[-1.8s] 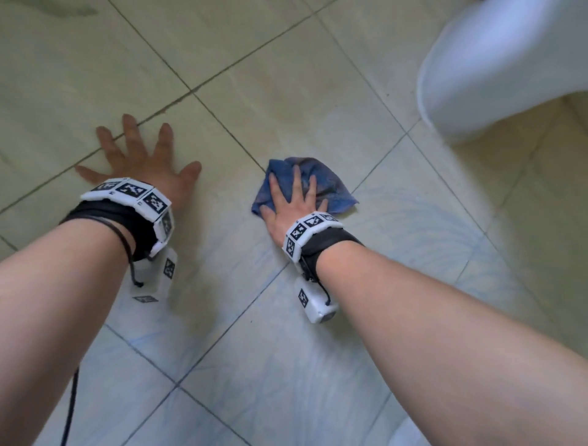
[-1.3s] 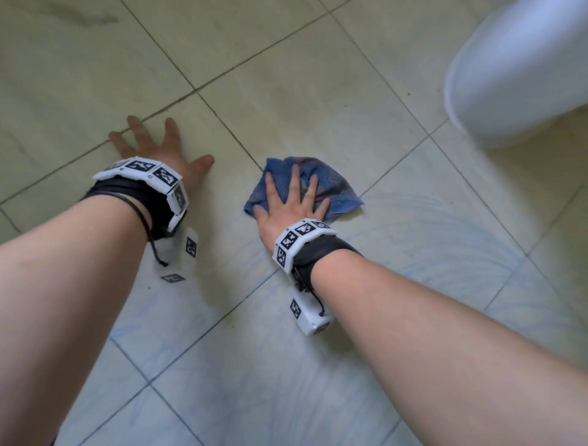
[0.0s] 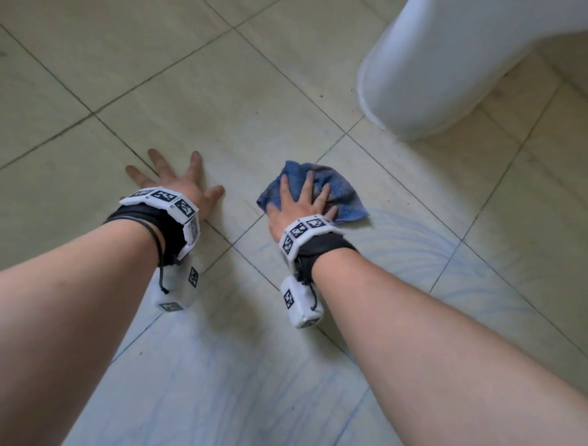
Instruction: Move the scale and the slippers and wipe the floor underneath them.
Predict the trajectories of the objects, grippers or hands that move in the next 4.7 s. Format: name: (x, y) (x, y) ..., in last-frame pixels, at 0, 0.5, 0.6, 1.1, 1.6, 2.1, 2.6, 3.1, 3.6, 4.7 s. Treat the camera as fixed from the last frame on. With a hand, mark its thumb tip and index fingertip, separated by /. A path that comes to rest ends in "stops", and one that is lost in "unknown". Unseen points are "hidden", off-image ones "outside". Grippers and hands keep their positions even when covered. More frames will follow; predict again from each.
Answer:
blue rag: (312, 191) (272, 203) (269, 204) (308, 195) (295, 192) (388, 200) (390, 202) (361, 216) (314, 236) (367, 224)
left hand: (222, 186)/(195, 155) (188, 197)/(168, 166) (177, 201)/(157, 167) (170, 205)/(150, 172) (170, 205)/(150, 172) (239, 200)/(225, 170) (252, 198)/(240, 166) (251, 198)/(236, 164) (246, 201)/(229, 167) (314, 215)/(297, 182)
right hand: (271, 202)/(284, 173) (231, 223)/(239, 189) (224, 222)/(235, 189) (266, 202)/(280, 175) (255, 206)/(263, 177) (350, 200)/(362, 178) (351, 205)/(364, 184) (323, 222)/(333, 196) (272, 247)/(284, 215) (326, 236)/(330, 205)

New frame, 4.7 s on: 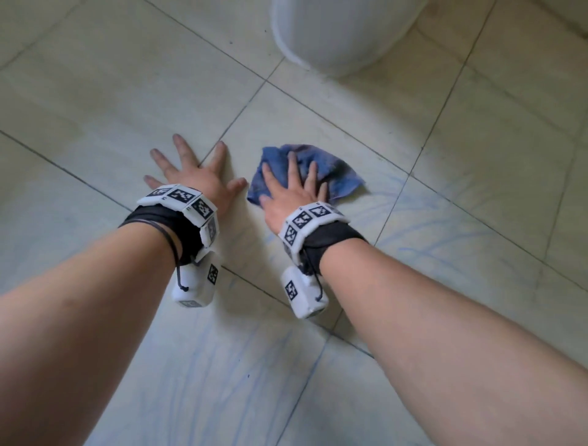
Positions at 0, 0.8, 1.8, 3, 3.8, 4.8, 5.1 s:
blue rag: (303, 175) (403, 170) (353, 205) (411, 198) (496, 200) (473, 197) (517, 232)
left hand: (244, 177)/(222, 144) (240, 181)/(223, 148) (240, 183)/(222, 151) (352, 193)/(334, 159) (399, 184)/(374, 148) (402, 184)/(382, 145) (402, 184)/(384, 145)
right hand: (260, 196)/(260, 162) (372, 171)/(384, 151) (314, 215)/(325, 187) (374, 209)/(377, 179) (461, 185)/(476, 167) (435, 191)/(446, 171) (480, 222)/(493, 205)

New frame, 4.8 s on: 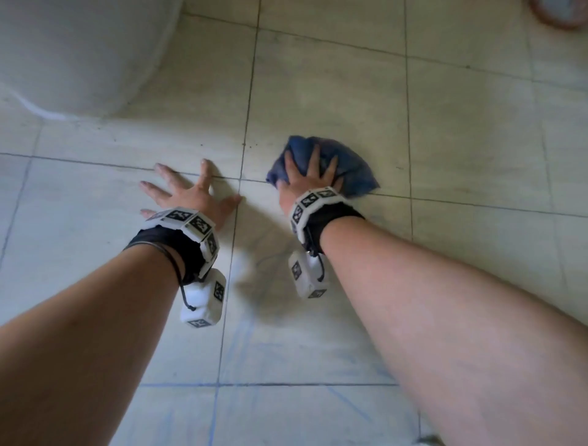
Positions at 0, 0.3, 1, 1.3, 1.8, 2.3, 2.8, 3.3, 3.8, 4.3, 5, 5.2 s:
blue rag: (322, 167) (377, 181) (385, 190) (306, 202) (348, 201) (436, 234) (354, 214) (339, 217) (272, 230) (234, 253) (273, 216) (294, 227)
left hand: (241, 191)/(207, 159) (241, 191)/(208, 159) (230, 205)/(214, 170) (231, 206)/(216, 171) (226, 206)/(214, 173) (290, 206)/(283, 172) (242, 204)/(238, 166) (221, 217)/(215, 183) (193, 232)/(187, 196) (164, 246)/(158, 211) (209, 212)/(194, 172) (214, 219)/(199, 182)
right hand: (282, 180)/(287, 152) (341, 187)/(349, 162) (346, 190)/(357, 167) (261, 217)/(265, 187) (306, 210)/(313, 183) (399, 229)/(415, 206) (312, 220)/(321, 191) (300, 225)/(309, 195) (230, 252)/(232, 216) (185, 286)/(184, 245) (272, 241)/(272, 221) (286, 254)/(289, 217)

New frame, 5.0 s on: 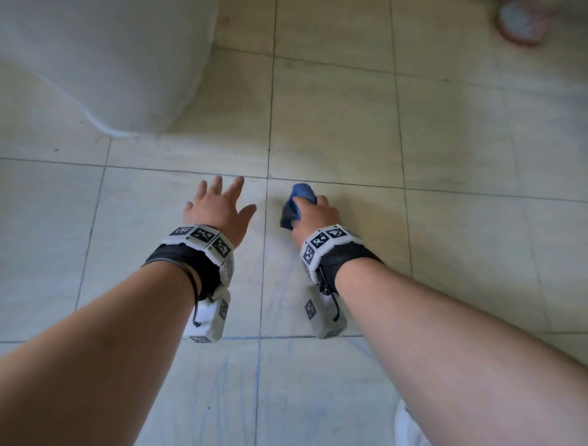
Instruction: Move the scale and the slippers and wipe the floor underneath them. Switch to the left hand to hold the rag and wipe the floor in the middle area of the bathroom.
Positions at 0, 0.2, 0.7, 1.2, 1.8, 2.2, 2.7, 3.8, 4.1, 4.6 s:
blue rag: (299, 205) (319, 208) (575, 139) hidden hidden hidden hidden hidden hidden hidden
left hand: (252, 202)/(237, 172) (264, 203)/(248, 178) outside unknown
right hand: (299, 224)/(297, 209) (316, 227)/(315, 202) (577, 170)/(550, 111) unknown

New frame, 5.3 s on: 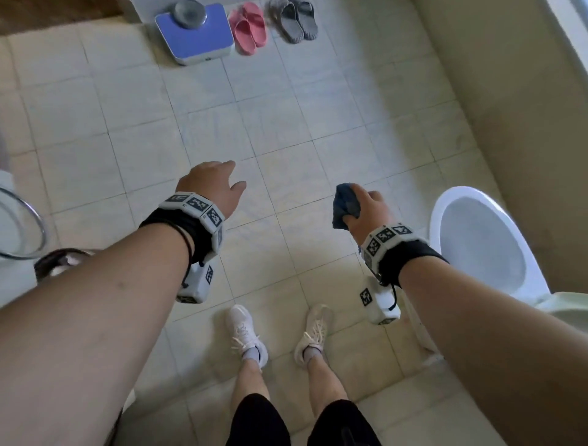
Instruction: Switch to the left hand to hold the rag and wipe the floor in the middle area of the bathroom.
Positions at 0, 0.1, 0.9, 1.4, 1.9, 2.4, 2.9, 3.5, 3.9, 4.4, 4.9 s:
blue rag: (345, 205) (344, 214) (302, 255) (287, 247) (274, 249) (265, 243) (257, 236) (258, 245) (254, 243) (239, 236) (229, 229)
left hand: (242, 180)/(227, 170) (245, 193)/(231, 178) (236, 248)/(224, 237) (233, 248)/(222, 240) (227, 246)/(217, 237) (231, 248)/(211, 232) (231, 248)/(211, 232) (220, 254)/(193, 236) stops
right hand: (350, 215)/(345, 187) (351, 222)/(344, 195) (305, 262)/(303, 243) (289, 252)/(287, 236) (276, 253)/(273, 241) (252, 255)/(251, 242) (242, 248)/(241, 235) (244, 258)/(243, 245) (241, 256)/(238, 244) (227, 251)/(222, 240) (218, 244)/(213, 233)

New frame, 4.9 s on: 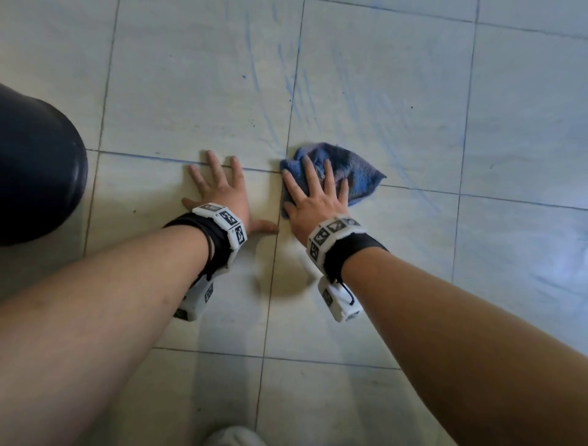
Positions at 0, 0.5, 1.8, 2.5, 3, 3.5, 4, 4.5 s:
blue rag: (329, 177) (363, 222) (378, 217) (431, 259) (435, 228) (435, 228) (454, 227) (499, 239)
left hand: (279, 228)/(230, 159) (277, 228)/(229, 158) (314, 234)/(284, 166) (359, 250)/(371, 199) (358, 253)/(374, 199) (356, 254)/(371, 198) (386, 252)/(379, 189) (420, 244)/(391, 187)
right hand: (284, 202)/(284, 168) (319, 241)/(320, 208) (332, 228)/(336, 197) (386, 268)/(395, 236) (386, 234)/(396, 203) (385, 235)/(395, 203) (411, 233)/(416, 203) (452, 233)/(467, 206)

